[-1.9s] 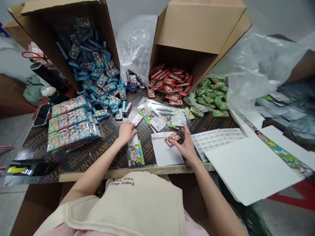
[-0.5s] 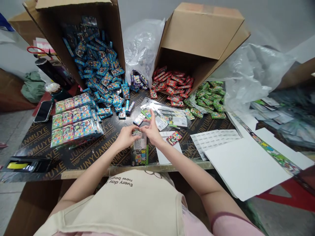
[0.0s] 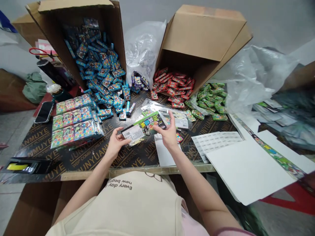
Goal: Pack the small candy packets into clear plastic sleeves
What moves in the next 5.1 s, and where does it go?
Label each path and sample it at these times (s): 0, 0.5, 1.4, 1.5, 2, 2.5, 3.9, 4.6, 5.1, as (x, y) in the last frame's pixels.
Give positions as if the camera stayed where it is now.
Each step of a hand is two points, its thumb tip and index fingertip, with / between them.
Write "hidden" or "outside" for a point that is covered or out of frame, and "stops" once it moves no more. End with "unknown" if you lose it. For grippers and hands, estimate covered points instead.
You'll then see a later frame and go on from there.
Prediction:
clear sleeve with printed card: (144, 128) (137, 152) (134, 153) (134, 153) (125, 143) (82, 155) stops
clear sleeve with printed card: (156, 120) (156, 120) (156, 120) (156, 120) (156, 120) (154, 119) (133, 148) (129, 139) (139, 134)
left hand: (131, 138)/(124, 128) (137, 136)/(137, 136) (136, 139)/(134, 138) (137, 138)/(134, 138) (124, 147)/(123, 142) (101, 155)/(101, 146) (138, 144)/(141, 140) (126, 130)/(121, 139) (134, 141)/(135, 139)
right hand: (153, 126)/(168, 111) (144, 136)/(143, 125) (134, 133)/(135, 134) (133, 133)/(136, 135) (147, 123)/(146, 120) (157, 124)/(163, 113) (138, 145)/(135, 131) (134, 143)/(131, 133) (141, 141)/(140, 136)

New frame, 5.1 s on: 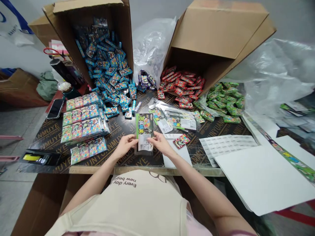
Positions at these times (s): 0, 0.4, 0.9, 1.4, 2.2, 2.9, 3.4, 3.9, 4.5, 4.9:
clear sleeve with printed card: (145, 133) (145, 144) (143, 149) (144, 151) (140, 148) (130, 152) (128, 152) (126, 153) (128, 147) (127, 143)
blue candy packet: (128, 113) (128, 113) (128, 113) (128, 113) (128, 113) (127, 117) (133, 133) (151, 137) (149, 147) hidden
left hand: (140, 140)/(140, 138) (140, 141)/(139, 137) (134, 133)/(136, 137) (140, 140)/(139, 137) (137, 139)/(140, 137) (123, 143)/(123, 138) (135, 129)/(136, 135) (138, 160)/(142, 141) (139, 154)/(140, 131) (139, 149)/(134, 126)
right hand: (146, 140)/(145, 136) (147, 137)/(147, 135) (149, 135)/(148, 132) (150, 137)/(148, 135) (145, 137)/(140, 134) (128, 120)/(126, 113) (135, 137)/(134, 120) (151, 145)/(153, 129) (148, 155)/(144, 139) (144, 134)/(144, 123)

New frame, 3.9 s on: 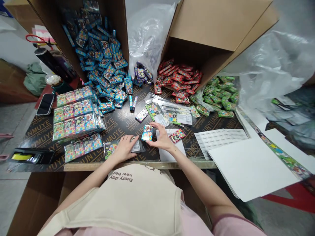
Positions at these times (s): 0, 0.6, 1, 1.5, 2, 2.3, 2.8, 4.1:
clear sleeve with printed card: (122, 149) (124, 143) (123, 140) (121, 141) (121, 141) (121, 141) (121, 140) (127, 139)
blue candy packet: (147, 133) (145, 142) hidden hidden hidden hidden hidden hidden
purple candy packet: (142, 115) (142, 115) (142, 115) (139, 124) (142, 130) (138, 133) (146, 132) hidden
left hand: (135, 155)/(138, 137) (135, 149)/(136, 126) (135, 145)/(130, 122) (133, 126)/(138, 130) (140, 132)/(137, 131) (136, 128)/(133, 126) (140, 143)/(135, 126) (137, 143)/(137, 127)
right hand: (148, 140)/(149, 124) (144, 150)/(141, 134) (140, 129)/(140, 119) (141, 132)/(141, 110) (146, 131)/(144, 127) (143, 134)/(142, 131) (145, 140)/(145, 125) (161, 89)/(160, 89)

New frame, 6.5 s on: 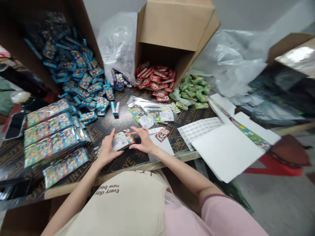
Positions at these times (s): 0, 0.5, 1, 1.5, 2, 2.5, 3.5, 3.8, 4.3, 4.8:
clear sleeve with printed card: (114, 144) (115, 146) (115, 147) (109, 149) (113, 146) (119, 143) (123, 153) (123, 152) (126, 153) (126, 153)
green candy packet: (175, 108) (177, 105) (183, 103) (131, 141) (135, 134) hidden hidden hidden hidden hidden
left hand: (123, 149)/(115, 128) (126, 149)/(123, 133) (126, 149)/(123, 134) (134, 140)/(130, 141) (123, 152)/(120, 132) (119, 137)/(113, 126) (119, 138)/(117, 137) (120, 137)/(118, 136) (122, 140)/(127, 139) (122, 139)/(127, 137)
right hand: (128, 150)/(129, 129) (177, 104)/(180, 103) (180, 103)/(184, 103) (131, 138)/(128, 124) (136, 142)/(134, 129) (130, 125)/(135, 114) (126, 133)/(126, 133) (125, 134)/(127, 133) (151, 125)/(149, 125) (156, 129)/(155, 130)

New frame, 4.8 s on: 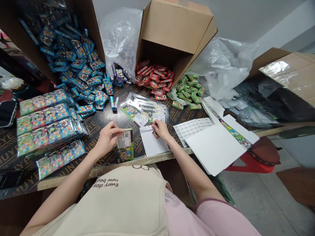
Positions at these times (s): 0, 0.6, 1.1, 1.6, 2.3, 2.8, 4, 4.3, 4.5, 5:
clear sleeve with printed card: (125, 145) (121, 146) (122, 145) (117, 143) (120, 142) (116, 148) (55, 161) (57, 156) (59, 155) (57, 156)
left hand: (121, 131)/(127, 130) (119, 133)/(119, 135) (119, 131)/(122, 127) (117, 155)/(126, 144) (122, 132)/(122, 126) (118, 134)/(118, 134) (81, 157)/(78, 145) (87, 153)/(78, 142) (83, 158)/(81, 146) (101, 147)/(101, 141)
right hand: (153, 126)/(152, 126) (119, 129)/(124, 130) (131, 118)/(131, 115) (148, 128)/(148, 127) (150, 119)/(151, 120) (118, 126)/(120, 120) (120, 133)/(120, 130) (113, 149)/(112, 147) (113, 149)/(112, 147) (135, 116)/(139, 107)

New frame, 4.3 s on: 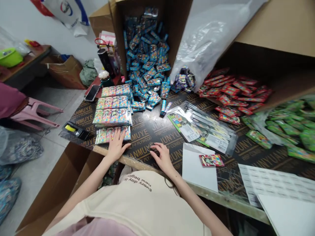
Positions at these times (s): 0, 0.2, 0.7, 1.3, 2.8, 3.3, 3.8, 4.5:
clear sleeve with printed card: (184, 127) (184, 127) (185, 123) (164, 132) (175, 136) (174, 149) (180, 155) (182, 158)
left hand: (129, 143)/(126, 130) (125, 144)/(127, 134) (143, 143)/(143, 138) (158, 123)/(171, 123) (163, 138)/(160, 139) (171, 142)/(171, 139) (172, 138)/(172, 136) (172, 145)/(173, 146)
right hand: (151, 150)/(150, 148) (151, 151)/(150, 149) (184, 127)/(193, 120) (163, 136)/(174, 131) (167, 148)/(166, 140) (188, 133)/(177, 130) (183, 139)/(184, 137) (182, 146)/(179, 145)

